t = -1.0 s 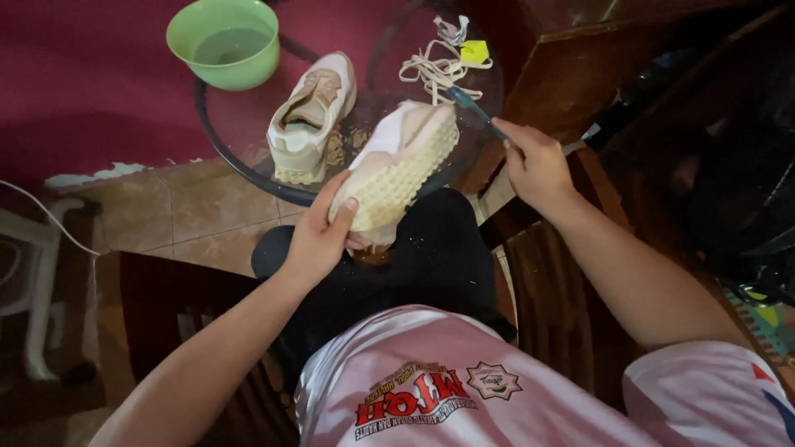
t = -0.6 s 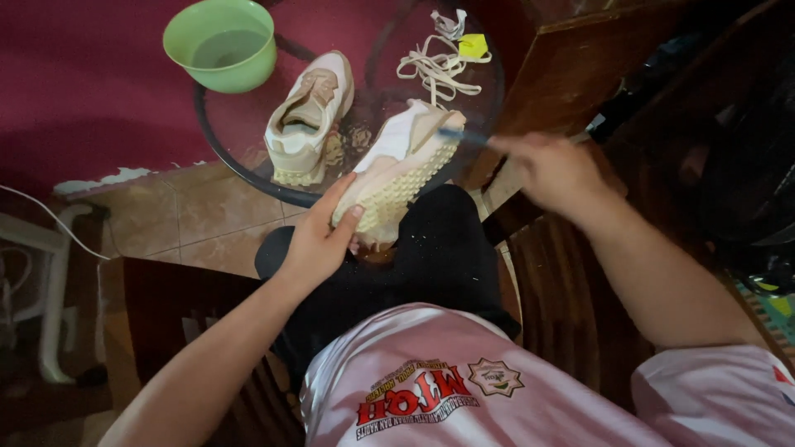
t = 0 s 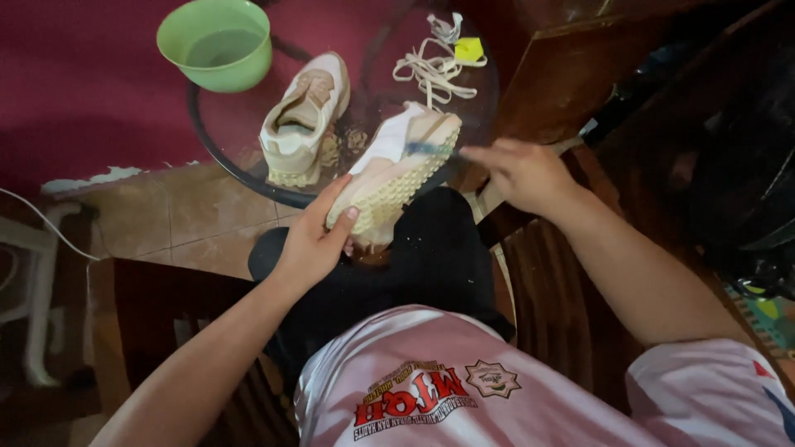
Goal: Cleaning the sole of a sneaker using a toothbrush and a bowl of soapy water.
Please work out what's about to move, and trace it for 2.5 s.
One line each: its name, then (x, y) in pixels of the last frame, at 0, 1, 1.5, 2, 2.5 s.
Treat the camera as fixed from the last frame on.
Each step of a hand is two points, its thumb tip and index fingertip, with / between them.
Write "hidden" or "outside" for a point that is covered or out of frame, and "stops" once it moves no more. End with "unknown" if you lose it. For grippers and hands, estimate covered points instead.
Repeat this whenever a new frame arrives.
blue toothbrush: (443, 150) (453, 131) (385, 194) (388, 203) (449, 151)
left hand: (349, 206)/(348, 171) (354, 208)/(350, 173) (362, 223)/(340, 168) stops
right hand: (495, 164)/(465, 153) (504, 154)/(477, 139) (446, 204)/(413, 195) (453, 208)/(414, 202) (499, 163)/(464, 150)

